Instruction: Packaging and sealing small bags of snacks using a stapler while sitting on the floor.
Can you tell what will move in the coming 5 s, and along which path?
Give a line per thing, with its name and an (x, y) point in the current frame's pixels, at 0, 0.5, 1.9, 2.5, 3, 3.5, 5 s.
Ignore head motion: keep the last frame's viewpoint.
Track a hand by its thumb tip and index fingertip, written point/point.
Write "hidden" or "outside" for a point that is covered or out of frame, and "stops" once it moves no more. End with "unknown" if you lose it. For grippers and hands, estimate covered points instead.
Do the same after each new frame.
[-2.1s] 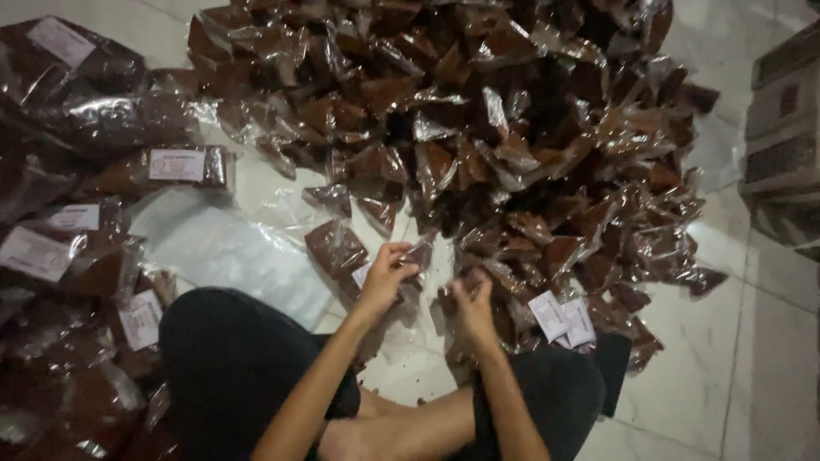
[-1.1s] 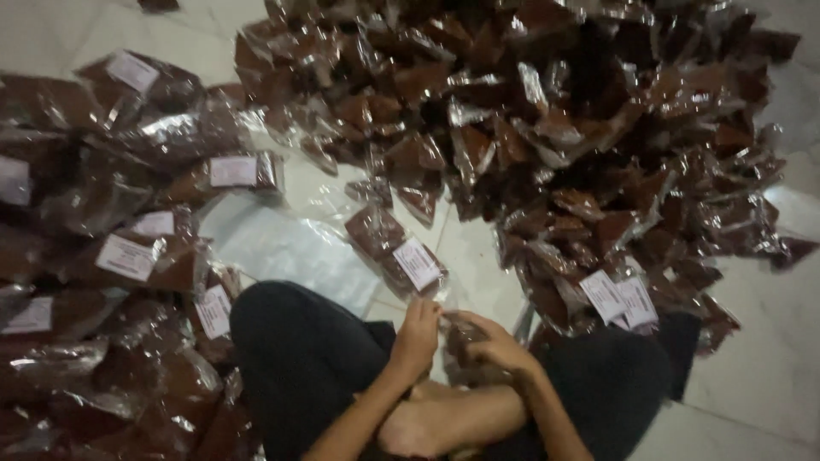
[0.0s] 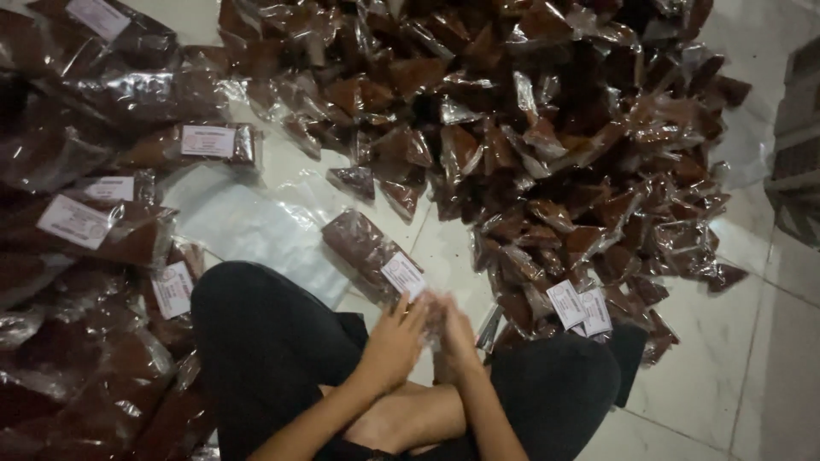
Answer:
labelled clear bag of brown snacks: (381, 260) (462, 340) (454, 354) (442, 355) (451, 344) (434, 342) outside
left hand: (420, 341)/(425, 306) (462, 364)/(475, 319) (462, 350)/(454, 343) (452, 346)/(444, 343) (455, 341)/(445, 324) (477, 350)/(482, 337) (393, 326)/(385, 309)
right hand: (448, 297)/(427, 300) (495, 346)/(540, 275) (458, 357)/(456, 345) (470, 326)/(478, 316) (495, 330)/(478, 325) (526, 311)/(499, 332) (460, 261)/(474, 245)

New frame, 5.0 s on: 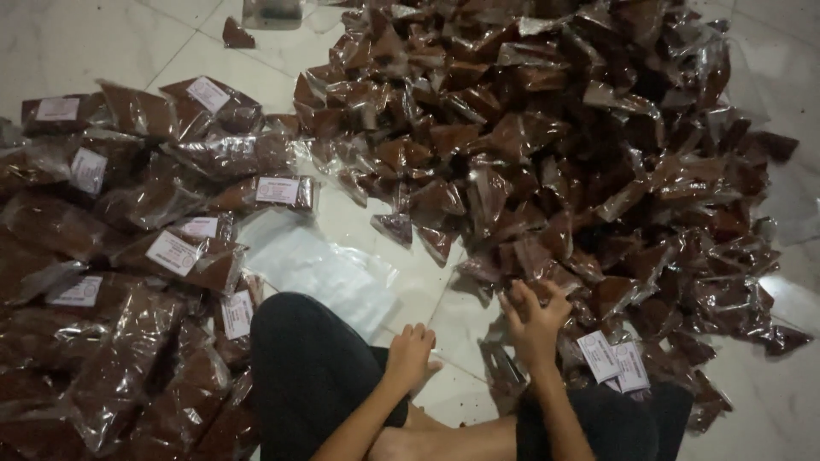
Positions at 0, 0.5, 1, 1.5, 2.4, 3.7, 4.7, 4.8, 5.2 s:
clear plastic bag for snacks: (352, 288) (379, 284) (352, 271) (352, 271) (352, 271) (392, 288) (399, 286) (404, 286) (422, 306)
wrapped brown triangular snack: hidden (420, 279) (423, 294) (413, 309) (430, 322) (466, 336) (432, 316) hidden hidden
wrapped brown triangular snack: (536, 295) (493, 321) (469, 347) (474, 317) (470, 335) (475, 330) (440, 334) hidden hidden
left hand: (439, 364)/(431, 347) (440, 338)/(422, 339) (423, 294)/(430, 285) (430, 318)/(418, 299) (437, 338)/(417, 327) (437, 342)/(421, 326) (452, 340)/(439, 332) (452, 306)/(449, 294) (450, 274)/(445, 264)
right hand: (501, 302)/(515, 287) (486, 332)/(503, 318) (460, 367)/(455, 344) (458, 331)/(456, 312) (483, 314)/(467, 317) (451, 340)/(487, 312) (476, 320)/(481, 326) (490, 313)/(516, 301) (504, 319)/(514, 306)

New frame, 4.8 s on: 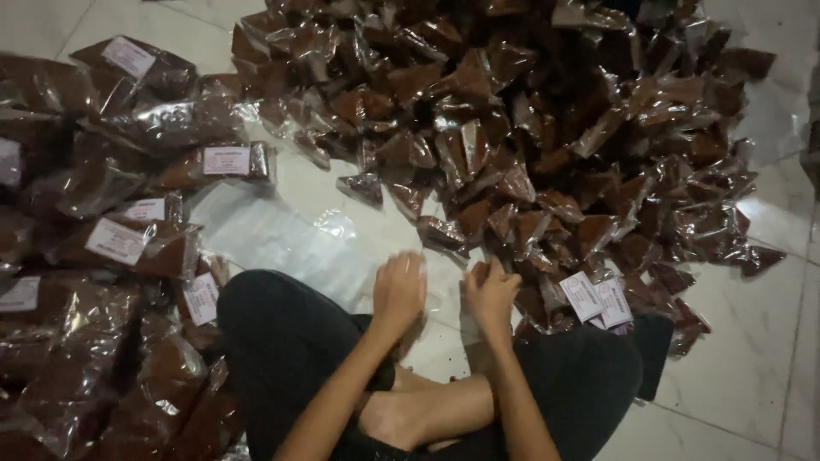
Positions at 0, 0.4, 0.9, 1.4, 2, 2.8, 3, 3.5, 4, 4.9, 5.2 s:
clear plastic bag for snacks: (365, 262) (385, 281) (385, 281) (385, 281) (372, 278) (361, 268) (360, 265) (378, 266) (378, 266) (372, 258) (381, 262)
wrapped brown triangular snack: (442, 237) (437, 241) (448, 275) (457, 294) (458, 280) (407, 303) hidden hidden hidden hidden hidden
wrapped brown triangular snack: (480, 273) (480, 274) (458, 292) (462, 296) (464, 288) (422, 301) hidden hidden hidden hidden hidden
wrapped brown triangular snack: hidden hidden (445, 247) (445, 247) (445, 247) (445, 247) (445, 247) (444, 266) (421, 276) (386, 268) hidden
wrapped brown triangular snack: hidden hidden hidden hidden hidden (464, 221) (464, 221) (464, 221) (471, 223) (451, 278) (449, 295)
left hand: (426, 274)/(422, 261) (420, 241)/(414, 231) (447, 279)/(444, 263) (477, 313)/(448, 269) (447, 305)/(407, 265) (411, 315)/(415, 281) (394, 298)/(397, 277) (449, 294)/(436, 269) (428, 272)/(428, 260) (402, 303)/(412, 268) (401, 310)/(402, 301)
right hand: (466, 275)/(492, 260) (481, 280)/(490, 265) (457, 283)/(468, 257) (481, 279)/(470, 272) (453, 302)/(463, 276) (416, 314)/(414, 296) (407, 302)/(403, 288) (456, 274)/(447, 251) (455, 235)/(478, 217) (444, 287)/(457, 268) (445, 306)/(450, 304)

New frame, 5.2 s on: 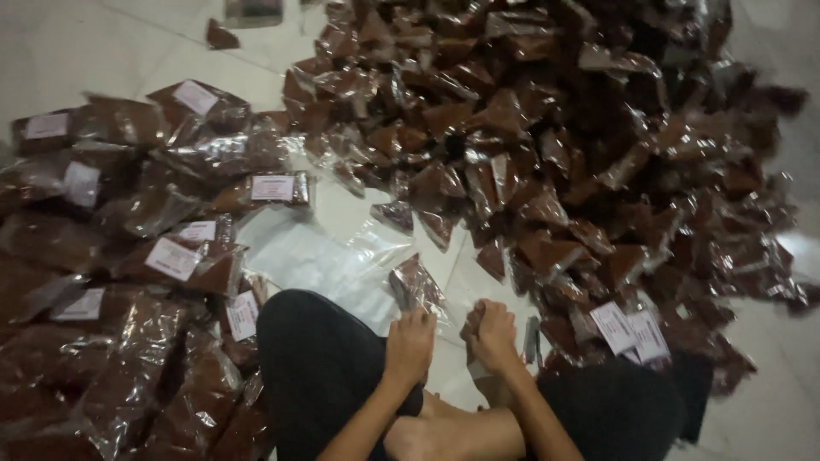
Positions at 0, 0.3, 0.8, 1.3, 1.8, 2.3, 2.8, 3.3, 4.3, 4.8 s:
clear plastic bag for snacks: (410, 282) (411, 278) (424, 291) (417, 286) (412, 295) (426, 323) (419, 288) (421, 281) (450, 289) (452, 282)
wrapped brown triangular snack: (475, 319) (479, 317) (452, 316) hidden hidden hidden hidden hidden hidden hidden
wrapped brown triangular snack: (492, 260) (492, 260) (492, 260) (492, 260) (492, 260) (485, 295) (486, 301) (462, 321) hidden hidden
left hand: (426, 330)/(428, 321) (432, 322)/(432, 316) (448, 331)/(440, 332) (449, 336)/(451, 333) (439, 324)/(442, 303) (449, 243)/(448, 241) (445, 328)/(446, 293) (445, 343)/(456, 307) (364, 231)/(371, 239) (443, 252)/(417, 243)
right hand: (470, 330)/(476, 328) (471, 332)/(482, 298) (459, 319)/(464, 308) (446, 337)/(447, 319) (481, 276)/(467, 298) (467, 299)/(491, 285) (480, 324)/(484, 300) (455, 338)/(468, 306) (513, 297)/(504, 312) (488, 295)/(474, 299)

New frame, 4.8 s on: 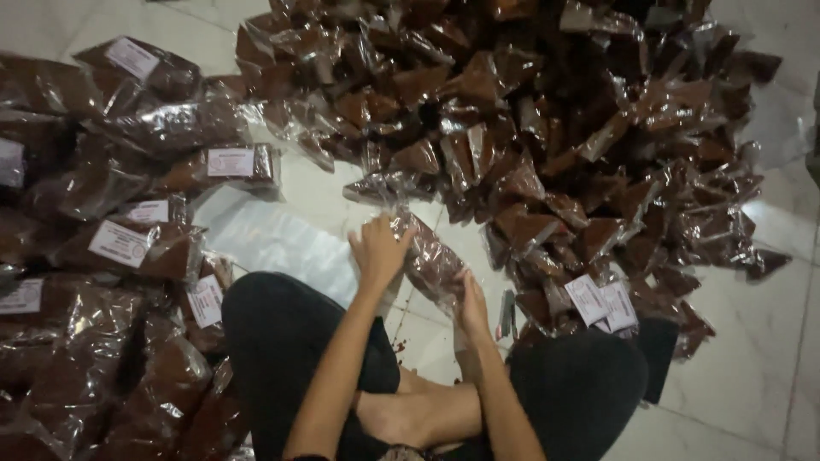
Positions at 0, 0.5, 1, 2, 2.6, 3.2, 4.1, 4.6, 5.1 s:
clear plastic bag for snacks: (429, 259) (413, 260) (413, 263) (400, 257) (406, 261) (403, 273) (397, 254) (405, 259) (404, 262)
white printed paper label: (586, 298) (586, 298) (592, 287) (473, 326) (426, 278) (410, 283) (401, 265) (415, 274) (413, 276)
wrapped brown triangular snack: hidden hidden hidden hidden hidden hidden (462, 231) (467, 293) (473, 310)
wrapped brown triangular snack: hidden hidden hidden hidden hidden hidden (493, 274) (479, 321) (476, 319)
left hand: (418, 229)/(390, 221) (445, 273)/(427, 241) (447, 285)/(428, 251) (459, 323)/(445, 291) (447, 302)/(441, 293) (417, 281)/(399, 245) (471, 239)/(452, 209) (459, 309)/(457, 326) (442, 327)/(438, 318)
right hand: (466, 269)/(452, 274) (427, 278)/(444, 272) (592, 305)/(611, 294) (490, 320)/(488, 315) (437, 300)/(438, 305) (416, 298)/(419, 313) (483, 274)/(506, 247) (469, 296)/(448, 270) (468, 322)/(469, 296)

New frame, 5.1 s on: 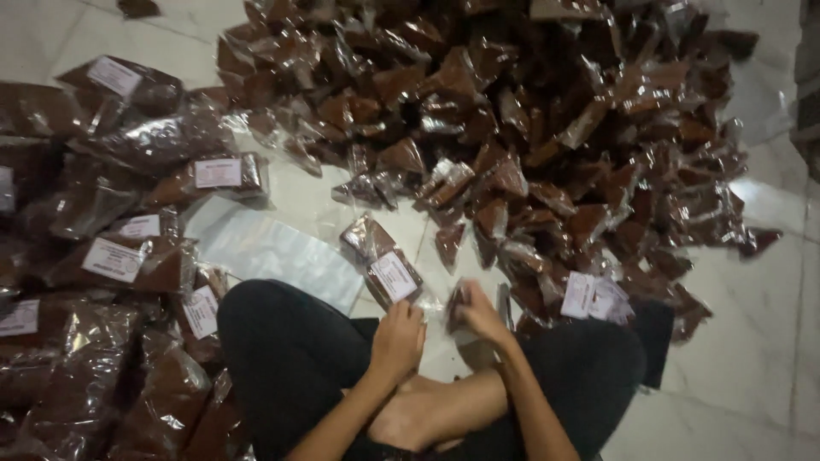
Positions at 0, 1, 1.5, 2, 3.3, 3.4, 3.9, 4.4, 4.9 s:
clear plastic bag for snacks: (383, 261) (380, 258) (466, 332) (473, 335) (458, 347) (460, 350) (456, 347) (431, 348) (429, 346)
small metal stapler: (504, 305) (504, 305) (504, 305) (504, 305) (504, 305) (500, 292) (489, 303) (456, 331) (471, 323)
wrapped brown triangular snack: (456, 305) (438, 306) hidden hidden hidden hidden hidden hidden hidden
wrapped brown triangular snack: (459, 314) (442, 313) hidden hidden hidden hidden hidden hidden hidden
left hand: (424, 324)/(420, 315) (431, 324)/(432, 297) (473, 354)/(471, 320) (460, 327)/(464, 326) (461, 355)/(456, 324) (469, 352)/(461, 326) (468, 327)/(466, 325) (462, 346)/(453, 338) (465, 350)/(464, 334)
right hand: (451, 317)/(451, 292) (441, 298)/(430, 303) (498, 330)/(543, 261) (513, 322)/(507, 331) (473, 306)/(463, 322) (490, 293)/(500, 303) (531, 262)/(509, 282) (508, 332)/(474, 322) (527, 318)/(489, 320)

